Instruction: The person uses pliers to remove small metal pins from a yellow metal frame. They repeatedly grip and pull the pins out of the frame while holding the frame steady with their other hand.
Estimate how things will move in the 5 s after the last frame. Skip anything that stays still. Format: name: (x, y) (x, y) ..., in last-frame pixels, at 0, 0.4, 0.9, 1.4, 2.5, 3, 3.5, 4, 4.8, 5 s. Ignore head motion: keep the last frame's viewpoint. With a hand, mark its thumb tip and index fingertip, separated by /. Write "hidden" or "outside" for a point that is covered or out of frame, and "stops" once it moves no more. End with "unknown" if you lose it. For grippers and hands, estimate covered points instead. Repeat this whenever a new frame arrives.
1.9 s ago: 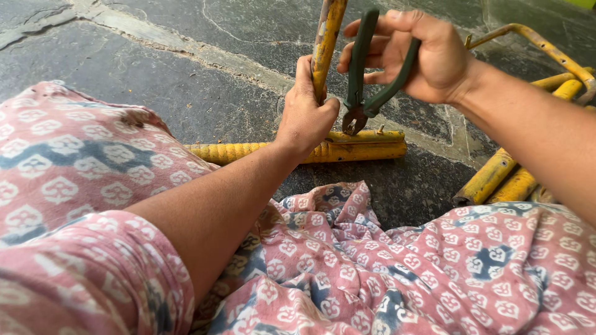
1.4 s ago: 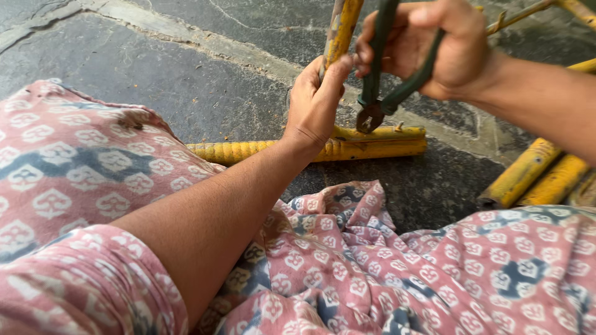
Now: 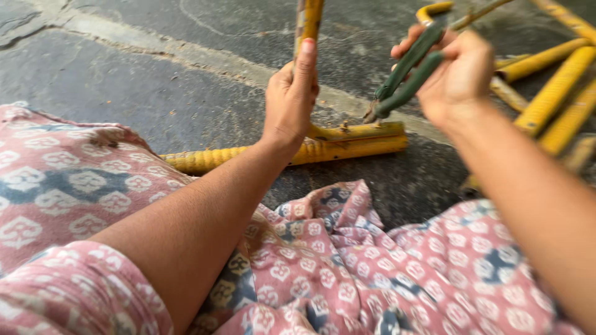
green-handled pliers: (396, 88) (414, 90) (383, 87) (369, 91) (356, 102) (357, 101) (355, 101) (349, 102) (338, 109) (356, 26)
yellow metal frame with thick ribbed crossbar: (313, 148) (312, 154) (315, 156) (323, 158) (320, 155) (322, 154) (323, 155) (324, 157) (316, 155) (315, 156)
left hand: (306, 48)/(307, 88) (322, 61)/(313, 93) (336, 74)/(320, 93) (355, 105)/(321, 90) (345, 106)/(332, 80) (341, 106)/(333, 89) (338, 108)/(334, 97) (341, 106)/(330, 99) (322, 106)/(326, 98) (321, 104)/(322, 99)
right hand: (449, 35)/(420, 37) (520, 28)/(478, 60) outside/(447, 37) outside/(414, 16) (394, 2)/(404, 49) (387, 4)/(394, 43) (386, 6)/(393, 48) (363, 11)/(413, 26) (331, 44)/(396, 36) (337, 41)/(407, 31)

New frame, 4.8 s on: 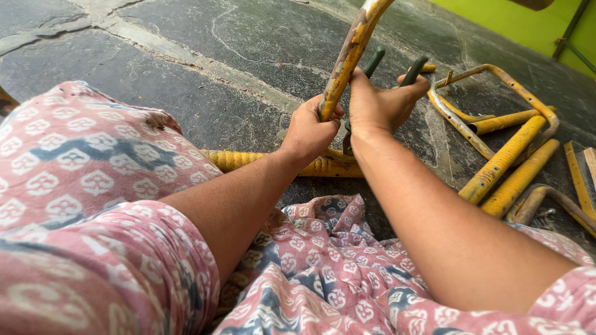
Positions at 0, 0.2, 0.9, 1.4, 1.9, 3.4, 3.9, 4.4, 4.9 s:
green-handled pliers: (349, 126) (372, 61) (388, 102) (415, 109) (373, 104) (364, 101) (356, 103) (366, 102) (370, 106)
yellow metal frame with thick ribbed crossbar: (324, 164) (323, 164) (324, 167) (330, 146) (331, 143) (330, 143) (330, 145) (328, 144) (324, 145)
left hand: (335, 121)/(339, 115) (334, 120)/(336, 115) (347, 119)/(343, 114) (340, 106)/(341, 90) (339, 108)/(343, 85) (338, 109)/(342, 82) (339, 110)/(343, 89) (338, 110)/(344, 85) (341, 108)/(336, 103)
right hand: (351, 72)/(404, 73) (355, 69)/(412, 71) (367, 93)/(376, 97) (439, 91)/(456, 90) (398, 65)/(414, 76) (382, 41)/(414, 59) (367, 54)/(404, 58) (376, 61)/(405, 64) (395, 50)/(430, 65)

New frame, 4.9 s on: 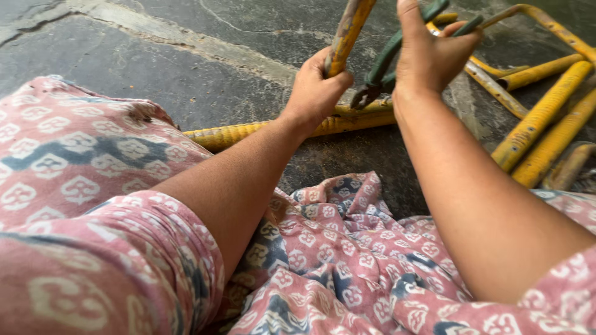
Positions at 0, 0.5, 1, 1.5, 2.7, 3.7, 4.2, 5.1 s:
green-handled pliers: (380, 74) (376, 78) (364, 82) (358, 85) (365, 80) (362, 81) (365, 80) (362, 85)
yellow metal frame with thick ribbed crossbar: (332, 122) (344, 125) (338, 131) (338, 132) (336, 131) (339, 131) (335, 127) (334, 132)
left hand: (348, 79)/(342, 75) (341, 66)/(340, 82) (341, 69)/(338, 85) (342, 66)/(338, 81) (343, 70)/(336, 86) (344, 70)/(338, 84) (344, 72)/(337, 85) (349, 73)/(339, 88)
right hand: (407, 6)/(450, 20) (392, 22)/(437, 28) (381, 26)/(425, 23) (365, 8)/(421, 18) outside/(419, 20) (371, 18)/(415, 21) (378, 19)/(416, 26) (371, 26)/(417, 29)

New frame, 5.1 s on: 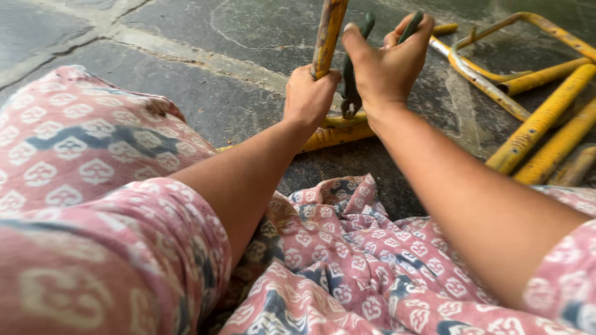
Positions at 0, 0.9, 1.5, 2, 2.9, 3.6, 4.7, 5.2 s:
green-handled pliers: (350, 86) (350, 85) (356, 84) (358, 79) (345, 81) (378, 89) (421, 170) (398, 169)
left hand: (336, 74)/(328, 90) (348, 88)/(338, 87) (349, 88)/(344, 87) (353, 85)/(344, 82) (335, 89)/(335, 84) (329, 91)/(338, 80) (337, 87)/(334, 88) (336, 88)/(333, 85)
right hand: (354, 28)/(399, 27) (344, 17)/(360, 25) outside/(344, 21) outside/(366, 6) (332, 2)/(377, 13) (481, 15)/(453, 56) (454, 174)/(441, 164) (397, 181)/(410, 181)

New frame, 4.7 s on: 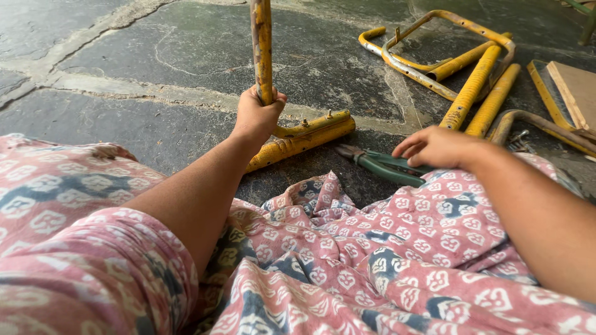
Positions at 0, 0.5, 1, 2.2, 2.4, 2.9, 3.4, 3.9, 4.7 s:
green-handled pliers: (377, 162) (357, 165) (356, 163) (314, 153) (315, 153) (312, 150) (315, 148) (320, 147) (324, 146)
right hand: (406, 161)/(394, 154) (358, 176)/(370, 174) (356, 173)/(364, 172) (301, 194)/(329, 158) (297, 190)/(340, 143) (292, 179)/(336, 155) (306, 175)/(337, 152) (312, 175)/(342, 141) (325, 174)/(344, 142)

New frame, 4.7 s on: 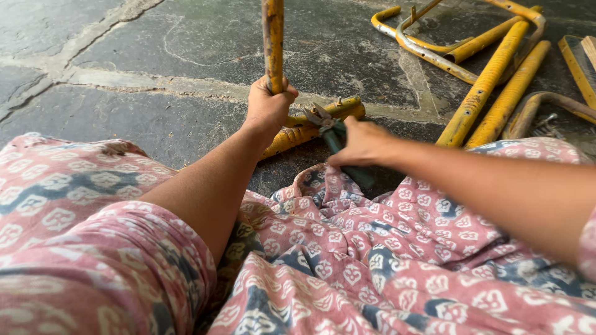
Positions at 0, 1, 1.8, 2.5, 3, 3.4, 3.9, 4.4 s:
green-handled pliers: (332, 135) (340, 127) (333, 133) (339, 127) (334, 136) (342, 127) (341, 127) (321, 138)
left hand: (293, 94)/(289, 92) (293, 97)/(294, 93) (290, 90)/(291, 86) (292, 92)/(289, 88) (300, 89)/(294, 100) (299, 87)/(293, 102) (302, 88)/(297, 102) (286, 80)/(284, 98)
right hand: (333, 164)/(353, 130) (349, 153)/(351, 121) (332, 156)/(355, 147) (340, 148)/(349, 119) (338, 157)/(358, 148) (347, 148)/(352, 125) (345, 147)/(349, 123) (315, 164)/(346, 124)

